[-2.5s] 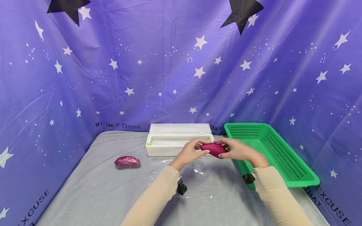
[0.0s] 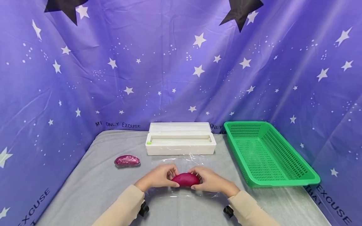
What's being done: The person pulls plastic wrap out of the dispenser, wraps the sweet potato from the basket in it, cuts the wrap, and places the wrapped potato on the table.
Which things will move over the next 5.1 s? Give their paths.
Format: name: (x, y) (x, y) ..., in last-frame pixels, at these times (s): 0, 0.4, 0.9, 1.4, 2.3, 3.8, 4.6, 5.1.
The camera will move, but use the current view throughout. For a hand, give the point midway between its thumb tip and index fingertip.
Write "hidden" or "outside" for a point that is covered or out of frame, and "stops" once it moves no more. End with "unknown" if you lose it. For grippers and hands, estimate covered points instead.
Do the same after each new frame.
purple sweet potato: (186, 180) (185, 183) (185, 184) (184, 186) (183, 187) (183, 185) (183, 177) (183, 173)
left hand: (180, 183) (178, 186) (178, 187) (175, 189) (167, 200) (170, 185) (171, 175) (172, 171)
right hand: (192, 182) (191, 185) (190, 186) (193, 187) (207, 202) (202, 185) (201, 174) (199, 172)

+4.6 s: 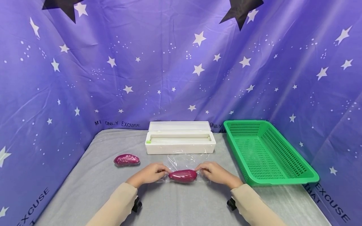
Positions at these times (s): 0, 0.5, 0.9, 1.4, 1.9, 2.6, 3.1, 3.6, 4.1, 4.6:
purple sweet potato: (183, 176) (183, 172) (183, 173) (183, 173) (183, 173) (183, 172) (182, 170) (182, 168) (183, 164) (182, 162)
clear plastic wrap sheet: (183, 167) (183, 164) (183, 164) (184, 164) (183, 164) (183, 163) (182, 162) (182, 160) stops
left hand: (171, 174) (172, 170) (169, 164) (182, 173) (182, 175) (182, 175) (181, 172) (179, 169) (178, 162) (184, 165)
right hand: (201, 172) (199, 171) (199, 171) (199, 172) (203, 171) (188, 175) (188, 173) (188, 169) (187, 164) (187, 162)

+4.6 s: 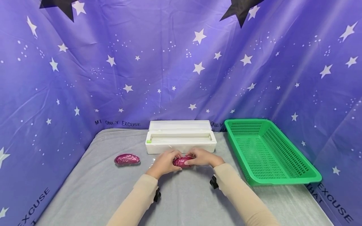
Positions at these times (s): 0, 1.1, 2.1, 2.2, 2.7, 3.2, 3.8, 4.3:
left hand: (184, 165) (184, 158) (180, 157) stops
right hand: (188, 161) (188, 159) (188, 157) (188, 157) (189, 156) (207, 137) (214, 138) (214, 138)

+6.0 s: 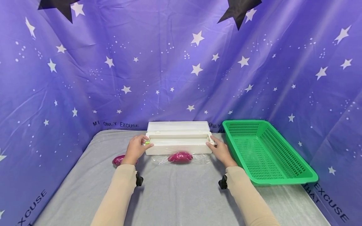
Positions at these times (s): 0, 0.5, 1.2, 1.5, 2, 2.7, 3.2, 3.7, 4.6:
green slide cutter tab: (148, 143) (149, 142) (153, 143) (155, 143) (159, 143) (161, 142) (165, 143) (166, 142) (170, 142)
left hand: (152, 143) (153, 144) (155, 144) (156, 144) (158, 144) (162, 144) (164, 144) (167, 144) (172, 143)

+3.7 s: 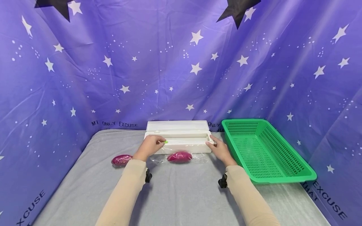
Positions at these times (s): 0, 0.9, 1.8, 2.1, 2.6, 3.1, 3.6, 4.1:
green slide cutter tab: (166, 142) (169, 142) (177, 142) (179, 142) (184, 142) (189, 142) (193, 141) (200, 142)
left hand: (167, 143) (171, 143) (179, 143) (180, 143) (186, 142) (191, 142) (195, 142) (201, 142)

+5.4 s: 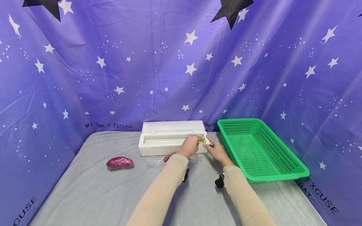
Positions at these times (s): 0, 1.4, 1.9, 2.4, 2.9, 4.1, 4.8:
purple sweet potato: (169, 158) (169, 158) (169, 158) (169, 158) (175, 161) (178, 165) (179, 168)
clear plastic wrap sheet: (195, 158) (195, 158) (195, 158) (178, 157) (177, 158) (178, 163) (179, 166)
left hand: (203, 142) (201, 140) (188, 141) (178, 151) (176, 159) (176, 165) (177, 167)
right hand: (208, 140) (210, 139) (206, 140) (192, 149) (187, 156) (187, 161) (188, 164)

